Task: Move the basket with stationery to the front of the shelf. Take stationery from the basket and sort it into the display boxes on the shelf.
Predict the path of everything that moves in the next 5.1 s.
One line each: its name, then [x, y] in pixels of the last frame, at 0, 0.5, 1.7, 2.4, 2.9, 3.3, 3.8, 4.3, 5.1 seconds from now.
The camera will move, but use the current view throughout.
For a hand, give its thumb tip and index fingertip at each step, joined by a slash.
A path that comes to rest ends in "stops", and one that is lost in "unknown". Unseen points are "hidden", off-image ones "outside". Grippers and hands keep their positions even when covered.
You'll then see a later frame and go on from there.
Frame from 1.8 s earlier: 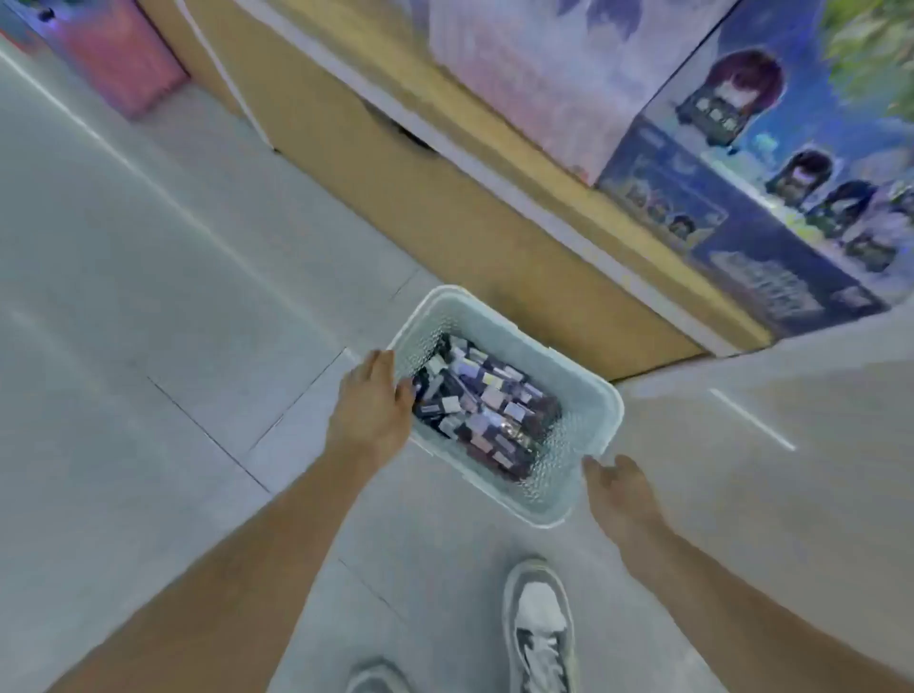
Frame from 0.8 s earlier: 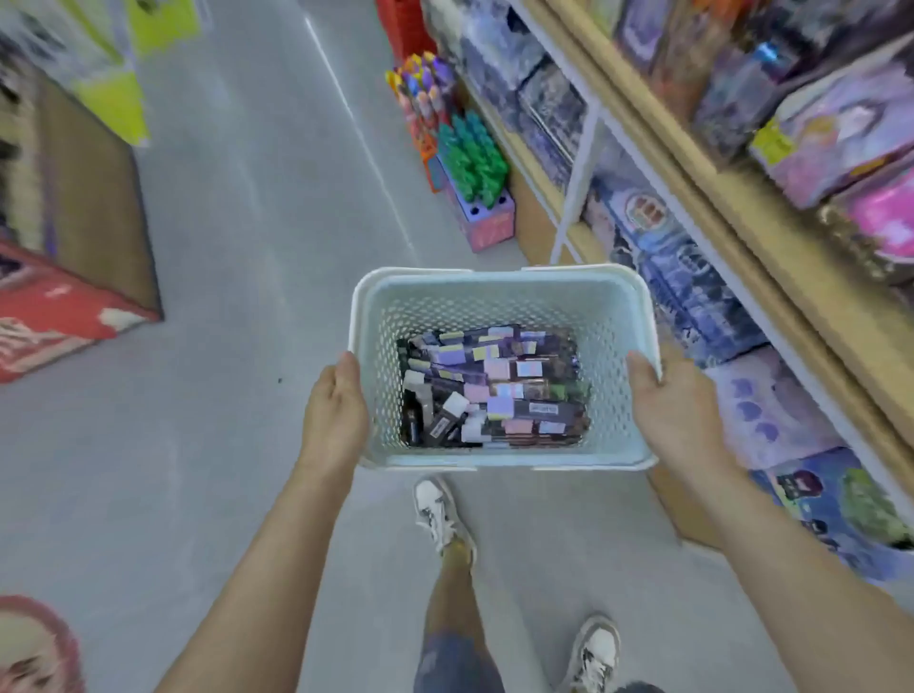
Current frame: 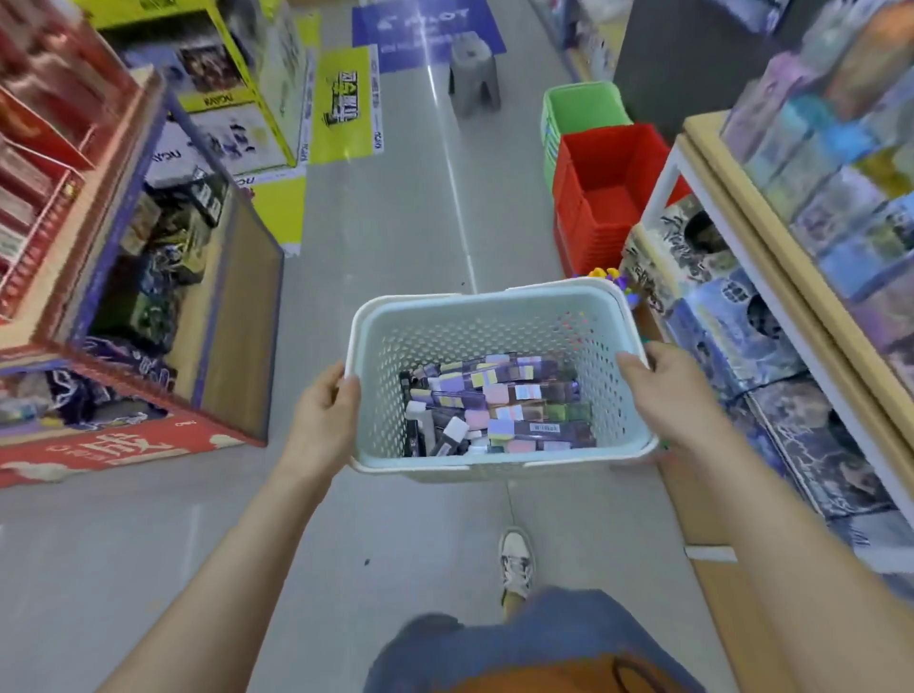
pale blue plastic basket: [498, 377] [424, 147] outside outside outside [555, 52] [559, 61] stops
left hand: [354, 375]/[374, 388] [332, 139]/[338, 148] outside outside outside [546, 28]/[548, 33] [552, 36]/[553, 40] [549, 38]/[551, 45] [549, 69]/[561, 66]
right hand: [618, 350]/[617, 369] [500, 114]/[505, 132] outside outside outside [565, 51]/[562, 56] [567, 60]/[569, 67] [555, 45]/[553, 47] [554, 74]/[563, 79]

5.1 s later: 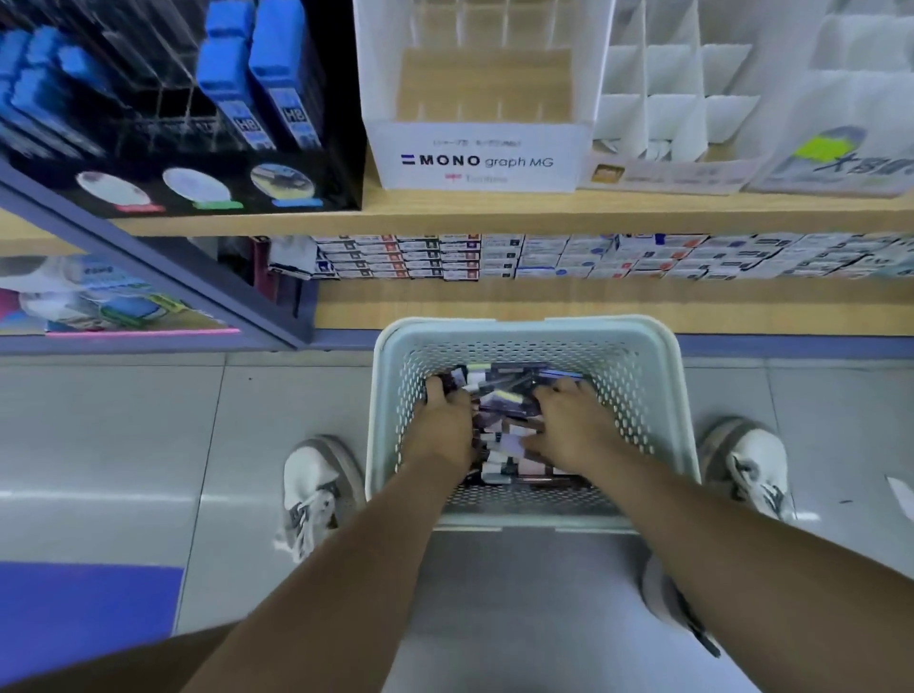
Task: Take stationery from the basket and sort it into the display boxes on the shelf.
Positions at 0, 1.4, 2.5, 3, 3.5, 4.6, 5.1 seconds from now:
white-capped dark lead case: hidden [506, 434] outside outside outside outside outside
white-capped dark lead case: hidden [498, 390] outside outside outside outside outside
pink-capped lead case: hidden [542, 360] outside outside outside outside outside
purple-capped lead case: hidden [578, 369] outside outside outside outside outside
pink-capped lead case: hidden [577, 444] outside outside outside outside outside
left hand: [460, 445]/[457, 387] [526, 406]/[531, 403] outside outside outside outside outside
right hand: [519, 439]/[540, 400] [518, 397]/[522, 392] outside outside outside outside outside

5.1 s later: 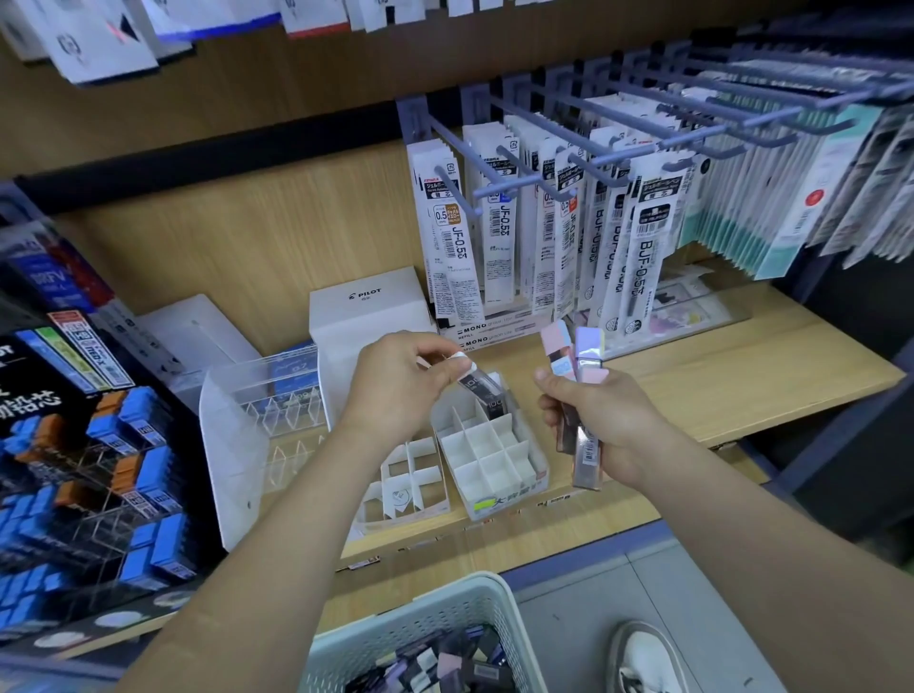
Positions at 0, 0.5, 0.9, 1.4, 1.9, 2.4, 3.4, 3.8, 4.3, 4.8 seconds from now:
white-capped dark lead case: [478, 383] [494, 396] [495, 396] [488, 398] [479, 402] [479, 402] hidden hidden hidden hidden
pink-capped lead case: [561, 361] [546, 400] [547, 385] [448, 373] [377, 370] [383, 361] [400, 410] [399, 410] [388, 413] [374, 415]
pink-capped lead case: hidden hidden hidden hidden hidden [543, 408] [474, 433] [459, 427] [408, 417] [360, 397]
purple-capped lead case: [588, 360] [574, 390] [578, 378] [476, 356] [499, 362] [548, 352] [483, 381] [467, 380] [443, 374] [459, 386]
pink-capped lead case: [590, 429] [584, 457] [591, 447] [547, 468] [543, 431] [584, 425] [525, 444] [514, 445] [497, 444] [511, 448]
left hand: [467, 356]/[467, 356] [487, 374]/[491, 368] [483, 368]/[484, 372] [441, 353]/[432, 335] [333, 344]/[340, 336] [344, 327]/[359, 320] [389, 380]/[397, 378] [391, 382]/[395, 372] [391, 385]/[403, 350] [360, 369]/[356, 363]
right hand: [530, 373]/[544, 381] [521, 431]/[534, 417] [524, 411]/[541, 411] [453, 367]/[460, 409] [464, 378]/[468, 388] [517, 373]/[521, 379] [458, 404]/[457, 406] [451, 422]/[454, 412] [421, 395]/[414, 409] [434, 415]/[456, 419]

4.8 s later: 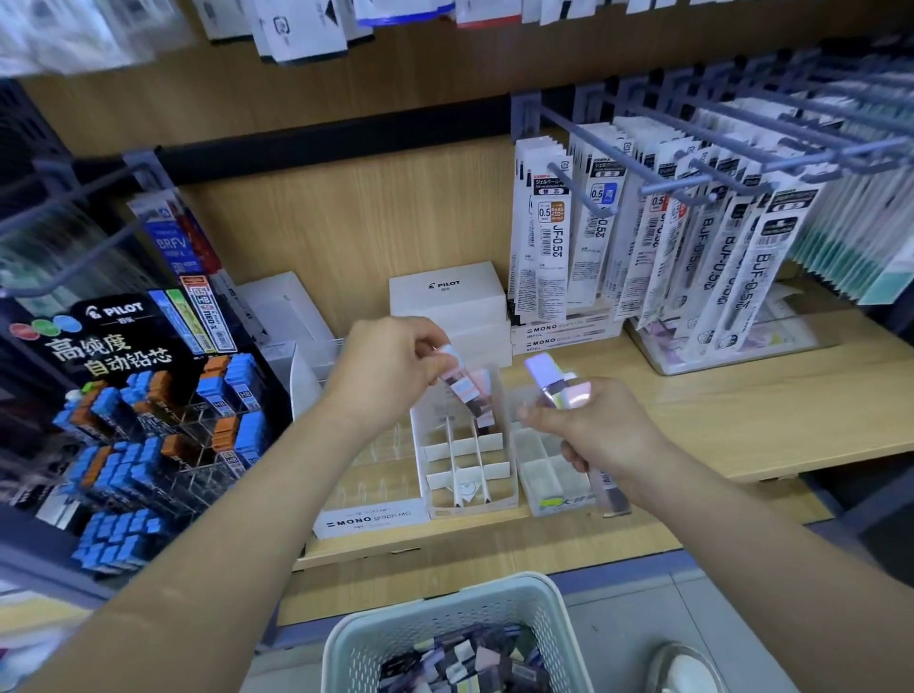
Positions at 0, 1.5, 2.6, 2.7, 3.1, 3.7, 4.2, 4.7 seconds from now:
pink-capped lead case: [463, 383] [489, 409] stops
purple-capped lead case: [551, 383] [508, 383] [452, 392] [452, 393] [459, 406] [461, 417] stops
pink-capped lead case: [597, 450] [564, 454] [567, 437] [567, 437] [554, 434] [542, 430] [484, 391] [485, 413]
left hand: [450, 357]/[446, 351] [492, 358]/[491, 354] [438, 360]/[445, 352] [441, 360]/[446, 353] [440, 394]/[441, 388] [455, 380]/[479, 349] [466, 369]/[465, 354] [480, 399]/[476, 390]
right hand: [518, 410]/[541, 416] [491, 392]/[487, 388] [546, 406]/[525, 394] [537, 410]/[524, 402] [520, 397]/[518, 398] [519, 401]/[504, 409] [544, 420]/[537, 429] [517, 451]/[518, 443]

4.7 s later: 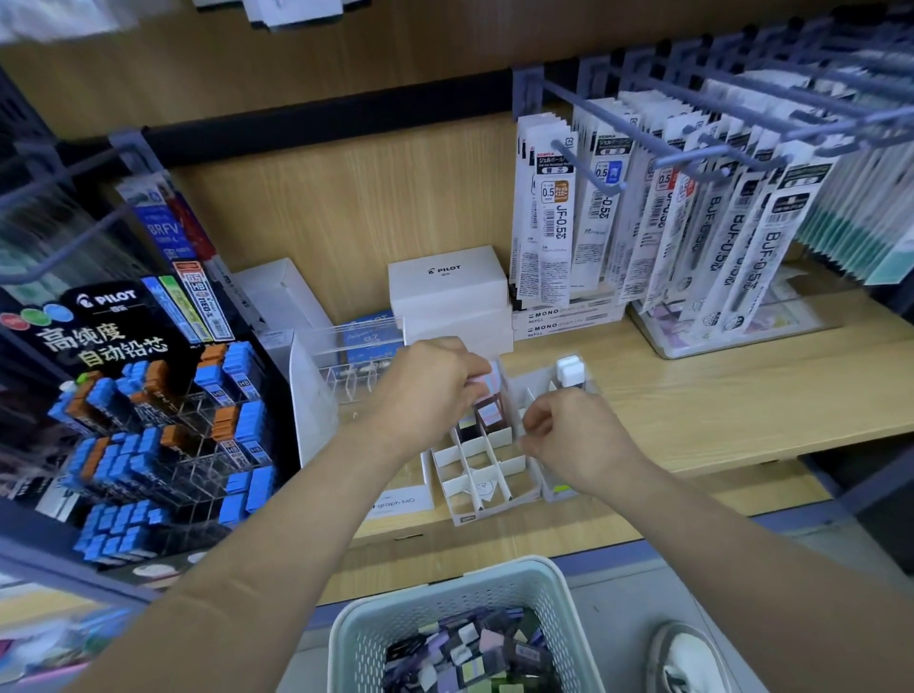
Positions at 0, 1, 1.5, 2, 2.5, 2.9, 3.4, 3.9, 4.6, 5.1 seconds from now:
bunch of green and purple lead cases: hidden hidden hidden hidden outside [504, 685] [495, 692] outside [485, 654] [572, 541]
white-capped dark lead case: hidden hidden hidden hidden hidden [432, 690] outside [376, 692] [355, 661] [482, 472]
left hand: [483, 385]/[479, 376] [484, 389]/[473, 404] [421, 690]/outside outside/[453, 650] outside [438, 652]/[441, 664] [463, 635]/[452, 648] [422, 582]/[417, 565] [410, 546]/[411, 577] [482, 453]/[483, 457]
right hand: [521, 437]/[521, 429] [518, 445]/[523, 467] [520, 657]/[530, 663] outside/[490, 628] [472, 683]/[481, 654] [459, 675]/[474, 670] [449, 688]/[454, 686] [410, 645]/[401, 631] [412, 613]/[425, 600] [482, 506]/[488, 477]

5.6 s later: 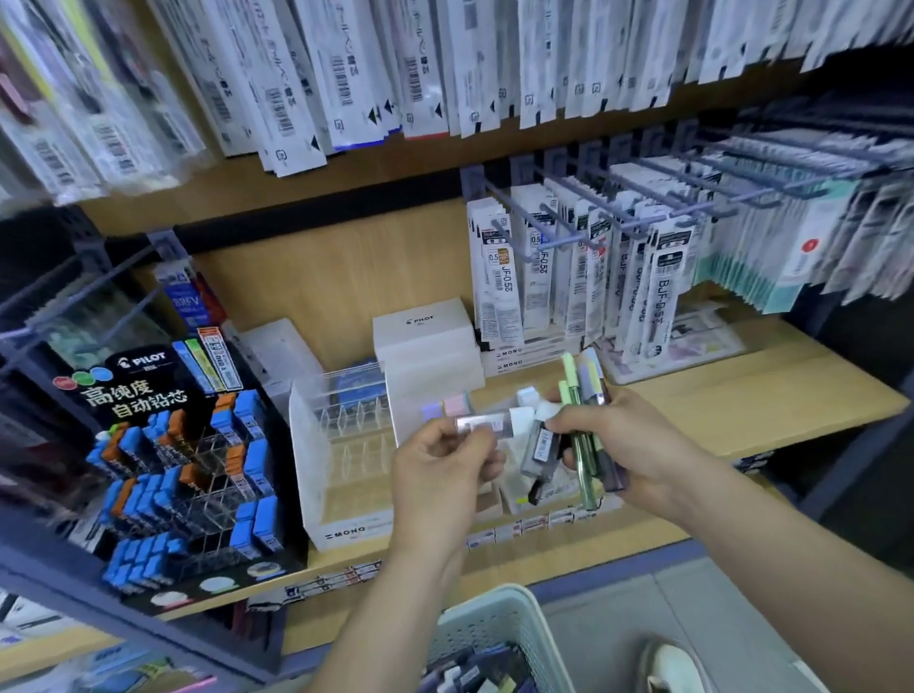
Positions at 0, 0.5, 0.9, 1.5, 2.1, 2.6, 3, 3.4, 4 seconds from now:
bunch of green and purple lead cases: [590, 426] [612, 411] [633, 425] [636, 436] [634, 430] [627, 421] [618, 427] [627, 442] [614, 460]
white-capped dark lead case: [493, 423] [517, 424] [508, 406] [536, 396] [538, 409] [547, 404] [547, 404] [547, 404] hidden
white-capped dark lead case: [543, 440] [569, 426] [594, 435] [593, 442] [593, 436] [577, 403] [556, 403] [528, 401] [537, 407]
slim black lead case: [540, 483] [562, 472] [586, 474] [586, 478] [590, 480] [592, 463] [585, 468] [598, 483] [587, 501]
left hand: [487, 430]/[487, 426] [535, 427]/[542, 405] [520, 376]/[538, 360] [540, 382]/[540, 369] [537, 386]/[542, 386] [542, 389]/[544, 376] [529, 388]/[533, 378] [522, 382]/[523, 373] [536, 402]/[539, 396]
right hand: [543, 423]/[544, 404] [564, 415]/[568, 395] [592, 421]/[593, 406] [594, 428]/[600, 418] [586, 418]/[589, 410] [579, 368]/[567, 398] [566, 399]/[561, 411] [588, 424]/[589, 424] [582, 464]/[580, 452]

